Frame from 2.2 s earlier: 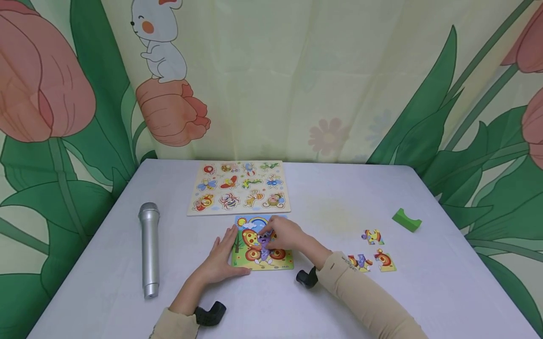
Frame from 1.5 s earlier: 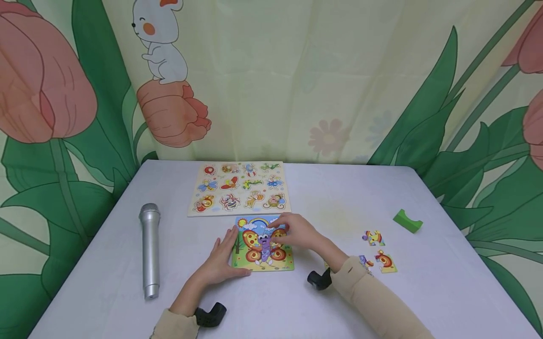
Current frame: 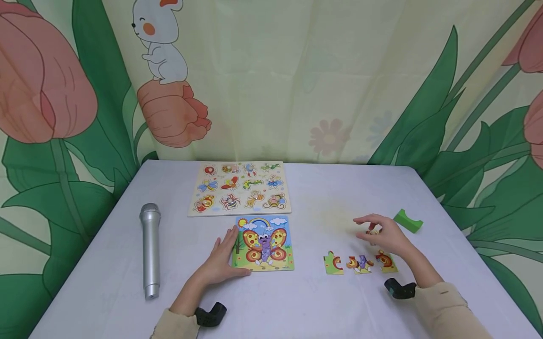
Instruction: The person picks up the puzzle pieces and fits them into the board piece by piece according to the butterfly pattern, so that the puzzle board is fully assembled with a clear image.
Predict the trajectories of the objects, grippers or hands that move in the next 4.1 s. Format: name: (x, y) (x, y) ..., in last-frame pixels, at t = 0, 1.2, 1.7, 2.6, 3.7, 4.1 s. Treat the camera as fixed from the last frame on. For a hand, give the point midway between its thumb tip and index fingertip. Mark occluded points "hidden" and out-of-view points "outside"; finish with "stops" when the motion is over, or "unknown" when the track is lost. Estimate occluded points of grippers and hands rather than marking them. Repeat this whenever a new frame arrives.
yellow spotted upper wing puzzle piece: (372, 236) (374, 238) (374, 238) (356, 233) (298, 235) (282, 236)
right hand: (359, 229) (379, 241) (381, 242) (365, 239) (305, 243) (288, 243)

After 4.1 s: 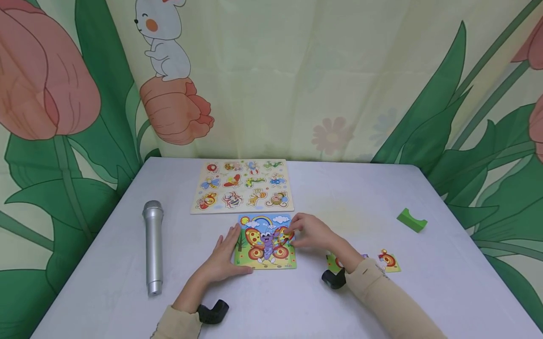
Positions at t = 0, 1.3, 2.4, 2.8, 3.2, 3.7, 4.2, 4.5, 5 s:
green corner puzzle piece with red wing: (333, 264) (333, 264) (333, 264) (333, 264) (333, 264) (336, 262) (336, 263) (334, 263) (321, 259)
right hand: (291, 241) (284, 246) (287, 244) (302, 246) (324, 256) (339, 265) (340, 265) (338, 264) (327, 262)

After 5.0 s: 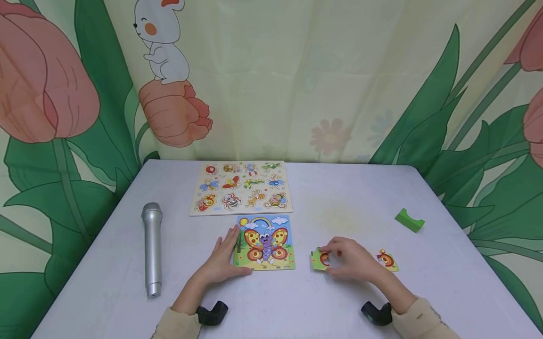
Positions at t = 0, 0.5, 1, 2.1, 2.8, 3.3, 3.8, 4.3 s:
green corner puzzle piece with red wing: (320, 259) (295, 255) (274, 256) (250, 255) stops
right hand: (326, 263) (301, 260) (277, 260) (250, 260) (250, 261) (250, 260) (252, 258) (265, 253)

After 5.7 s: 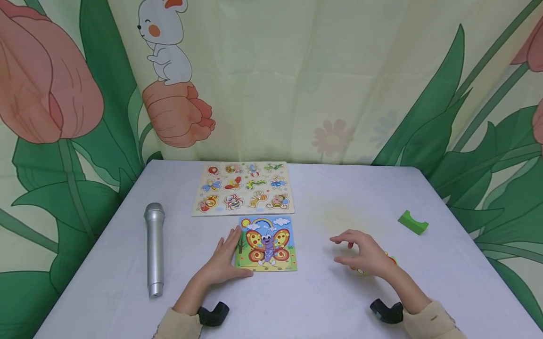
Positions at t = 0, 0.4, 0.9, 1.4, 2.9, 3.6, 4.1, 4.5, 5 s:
purple butterfly lower body puzzle piece: (363, 265) (363, 265) (363, 265) (360, 263) (283, 256) (269, 257) stops
right hand: (336, 252) (353, 261) (368, 268) (365, 266) (286, 261) (268, 263) stops

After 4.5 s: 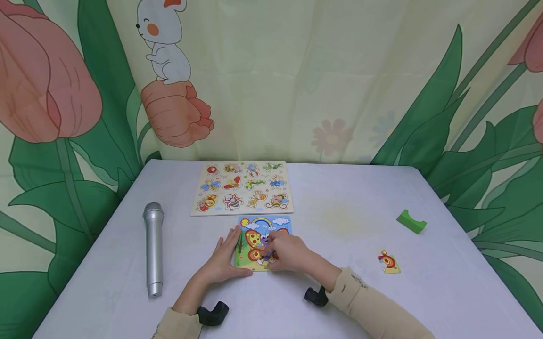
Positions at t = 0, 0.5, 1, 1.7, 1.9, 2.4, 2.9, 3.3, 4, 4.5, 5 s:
yellow corner puzzle piece with red wing: (389, 263) (389, 263) (389, 263) (389, 263) (389, 263) (389, 263) (389, 263) (388, 264) (361, 254) (333, 252) (299, 257)
right hand: (268, 264) (268, 262) (278, 253) (337, 248) (354, 248) (381, 258) (393, 266) (392, 266) (364, 257) (336, 255) (302, 259)

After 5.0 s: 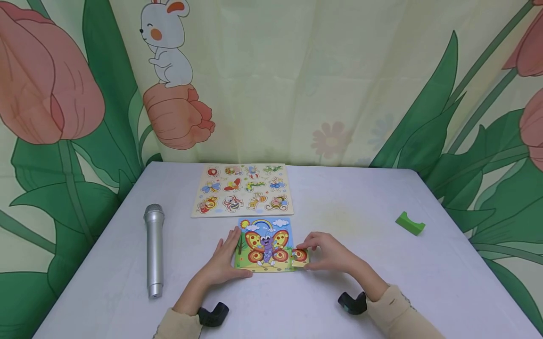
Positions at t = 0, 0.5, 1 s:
yellow corner puzzle piece with red wing: (300, 257) (285, 256) (283, 257)
right hand: (302, 261) (286, 261) (283, 263)

